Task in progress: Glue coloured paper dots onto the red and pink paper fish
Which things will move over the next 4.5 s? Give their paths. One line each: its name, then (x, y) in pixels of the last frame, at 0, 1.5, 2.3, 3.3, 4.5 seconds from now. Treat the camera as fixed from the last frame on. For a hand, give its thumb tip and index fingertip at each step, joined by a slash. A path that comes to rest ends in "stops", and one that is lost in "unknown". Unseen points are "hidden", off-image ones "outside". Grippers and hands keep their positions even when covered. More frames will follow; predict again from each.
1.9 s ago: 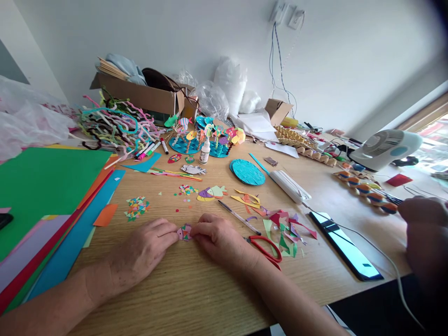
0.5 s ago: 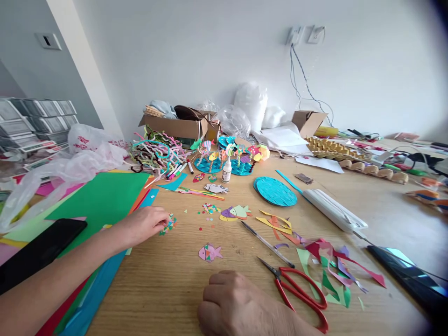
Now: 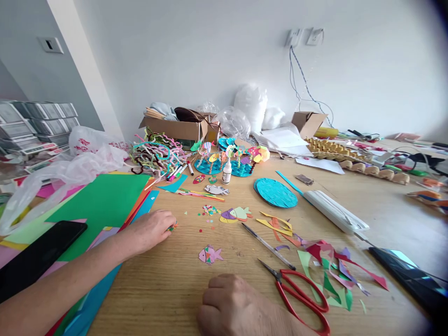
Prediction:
left hand: (166, 231)/(170, 232) (170, 218)/(172, 223) (171, 219)/(172, 222) (173, 210)/(173, 215) (173, 212)/(173, 216)
right hand: (198, 324)/(210, 328) (205, 305)/(216, 317) stops

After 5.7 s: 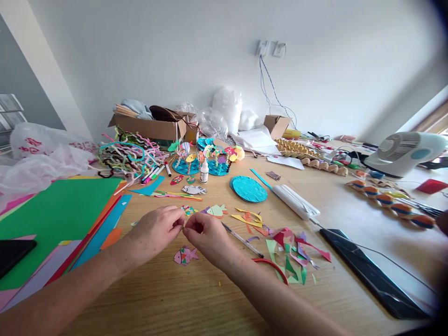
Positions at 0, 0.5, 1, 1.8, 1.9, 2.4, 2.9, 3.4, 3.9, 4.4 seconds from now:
green paper dot: (183, 225) (186, 231) (187, 235) (191, 249) (191, 250) (187, 249) stops
left hand: (177, 223)/(176, 230) (178, 225)/(180, 231) (181, 231)/(183, 240) (170, 256)/(177, 267) (169, 258)/(178, 267) stops
right hand: (187, 232)/(187, 233) (192, 234)/(189, 237) (193, 237)/(191, 240) (196, 253)/(193, 256) (197, 252)/(192, 255) (196, 249)/(192, 253) (193, 250)/(189, 255) stops

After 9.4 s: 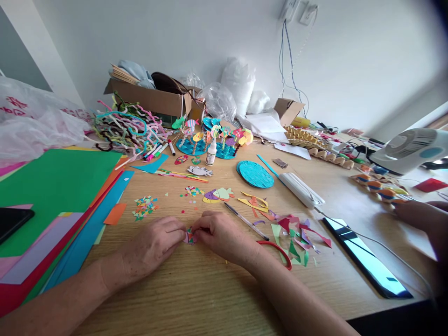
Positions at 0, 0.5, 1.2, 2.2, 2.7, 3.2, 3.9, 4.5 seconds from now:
left hand: (184, 238)/(186, 244) (186, 238)/(186, 244) (185, 237)/(187, 243) (139, 205)/(140, 210) (140, 205)/(139, 210) (140, 201)/(140, 206) (142, 197)/(140, 205) (176, 210)/(170, 212)
right hand: (199, 233)/(190, 237) (200, 232)/(191, 237) (200, 232)/(192, 236) (209, 211)/(201, 213) (209, 212)/(202, 215) (210, 212)/(201, 215) (210, 213)/(201, 215) (197, 224)/(191, 226)

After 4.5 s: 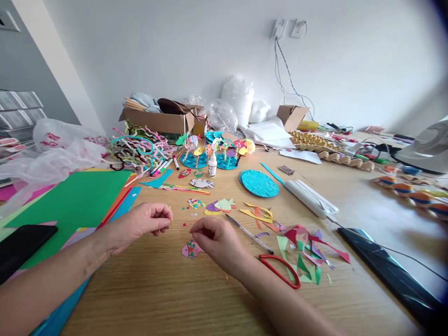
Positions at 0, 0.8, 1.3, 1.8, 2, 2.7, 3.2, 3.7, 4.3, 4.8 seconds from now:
yellow paper dot: hidden (195, 227) (196, 228) (197, 233) (198, 235) (200, 239) (196, 244) stops
left hand: (174, 223)/(169, 225) (197, 230)/(195, 233) (195, 230)/(192, 237) (198, 235)/(194, 243) (196, 237)/(193, 244) (178, 242)/(181, 252) (177, 255)/(189, 258) stops
right hand: (195, 237)/(189, 239) (198, 231)/(197, 235) (201, 231)/(201, 235) (203, 236)/(202, 240) (205, 238)/(202, 242) (206, 241)/(203, 245) (202, 245)/(200, 249) stops

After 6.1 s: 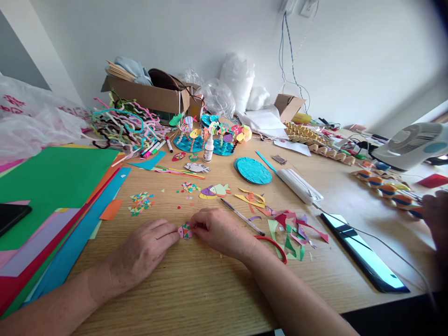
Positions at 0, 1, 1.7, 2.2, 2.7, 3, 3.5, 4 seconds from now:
left hand: (169, 236)/(184, 238) (168, 235)/(184, 237) (168, 235)/(184, 237) (168, 235)/(184, 237) (169, 235)/(185, 238) (169, 236)/(185, 237) (167, 235)/(185, 237) (161, 227)/(174, 227)
right hand: (196, 230)/(188, 232) (199, 227)/(190, 232) (198, 227)/(190, 231) (198, 228)/(190, 233) (198, 227)/(189, 232) (198, 227)/(190, 231) (198, 226)/(190, 230) (208, 206)/(200, 205)

